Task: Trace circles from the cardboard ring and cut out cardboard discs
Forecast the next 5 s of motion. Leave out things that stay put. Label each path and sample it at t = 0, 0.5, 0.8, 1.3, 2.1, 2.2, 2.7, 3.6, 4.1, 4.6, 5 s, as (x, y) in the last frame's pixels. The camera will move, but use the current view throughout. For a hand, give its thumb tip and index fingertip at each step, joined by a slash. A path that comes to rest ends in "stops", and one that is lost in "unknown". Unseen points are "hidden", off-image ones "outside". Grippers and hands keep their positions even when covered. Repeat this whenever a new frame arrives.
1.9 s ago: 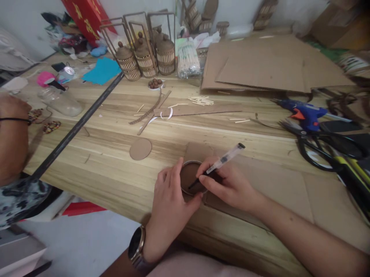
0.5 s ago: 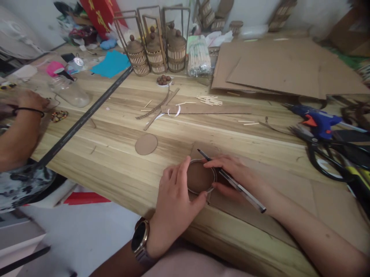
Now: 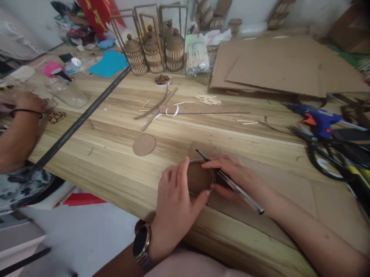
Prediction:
black and clear pen: (230, 182) (252, 157) (225, 163) (222, 164) (226, 170) (224, 171) (228, 167) (225, 172) (223, 167) (224, 161) (216, 159)
right hand: (212, 182)/(202, 170) (219, 162)/(210, 161) (206, 174)/(201, 174) (203, 171)/(196, 170) (202, 173)/(199, 174) (202, 176)/(199, 178) (203, 168)/(199, 169) (201, 173)/(198, 175) (203, 175)/(202, 179) (205, 173)/(206, 178) (203, 170)/(205, 179)

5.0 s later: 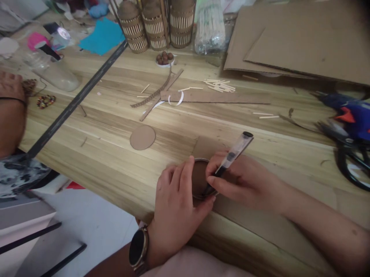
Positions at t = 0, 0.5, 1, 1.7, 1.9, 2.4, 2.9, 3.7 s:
black and clear pen: (228, 162) (222, 155) (221, 148) (274, 150) (252, 170) (244, 177) (247, 207) (295, 192)
right hand: (209, 174)/(212, 184) (209, 172)/(214, 181) (214, 167)/(217, 179) (227, 160)/(222, 161) (215, 172)/(209, 172) (210, 171)/(204, 174) (215, 181)/(206, 185) (235, 175)/(230, 177)

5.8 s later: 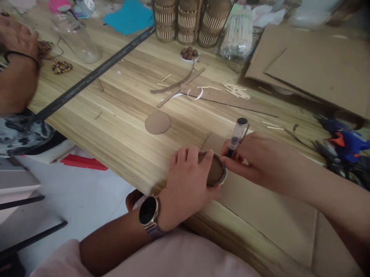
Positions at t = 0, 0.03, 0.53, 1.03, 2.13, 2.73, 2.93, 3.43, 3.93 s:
black and clear pen: (234, 143) (234, 143) (244, 156) hidden (253, 177) (252, 202) (247, 194) (265, 197) (251, 191)
left hand: (214, 181)/(212, 154) (214, 182)/(211, 154) (215, 181)/(211, 154) (214, 181)/(211, 153) (209, 178)/(204, 141) (210, 181)/(203, 141) (208, 180)/(203, 142) (209, 179)/(202, 142) (213, 180)/(208, 151)
right hand: (222, 156)/(225, 164) (221, 155)/(225, 163) (225, 164)/(228, 176) unknown

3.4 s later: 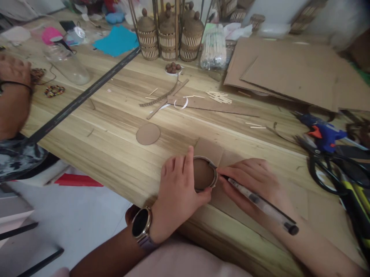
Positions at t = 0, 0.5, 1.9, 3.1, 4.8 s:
black and clear pen: (250, 195) (236, 193) (232, 182) (239, 164) hidden
cardboard ring: (202, 174) (201, 175) (199, 174) (199, 174) (189, 131)
left hand: (202, 184)/(191, 148) (205, 185)/(198, 156) (201, 183)/(189, 147) (201, 183)/(193, 151) (182, 138)/(184, 125)
right hand: (223, 174)/(217, 175) (215, 171)/(209, 173) (205, 169)/(201, 170) (208, 173)/(204, 181) (259, 248)/(252, 226)

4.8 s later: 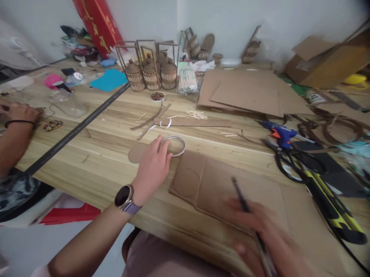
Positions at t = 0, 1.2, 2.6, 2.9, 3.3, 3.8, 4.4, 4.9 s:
black and clear pen: (252, 227) (301, 191) (265, 151) stops
long creased cardboard sheet: (246, 199) (239, 215) (228, 111) (233, 113) (225, 120) (230, 128) (235, 128) (235, 129)
black scissors: (289, 158) (289, 158) hidden (254, 202) (235, 185) (235, 185) (237, 188) (236, 189)
left hand: (168, 152)/(169, 141) (187, 173)/(188, 179) (185, 137)/(184, 131) (193, 139)/(192, 135) (193, 148)/(199, 149) (199, 146)/(201, 139) (201, 146)/(203, 139) (201, 149)/(201, 141)
right hand: (238, 239)/(230, 220) (269, 182)/(259, 168) unknown

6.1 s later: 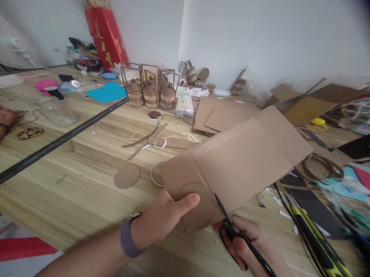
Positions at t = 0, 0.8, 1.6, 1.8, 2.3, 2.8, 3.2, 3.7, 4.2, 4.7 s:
long creased cardboard sheet: (234, 164) (234, 165) (240, 162) (238, 165) (238, 166) (237, 166) (235, 168) (237, 167) (241, 168) (246, 167)
black scissors: (232, 231) hidden (231, 231) (231, 229) (231, 228) (232, 230) (232, 229) (233, 230) (236, 233) (239, 235)
left hand: (203, 193)/(199, 174) (201, 190)/(199, 176) (203, 193)/(199, 176) (203, 193)/(200, 177) (205, 194)/(201, 177) (205, 195)/(202, 183) (204, 194)/(202, 184) (204, 197)/(202, 183) (207, 201)/(204, 183) (208, 202)/(207, 189)

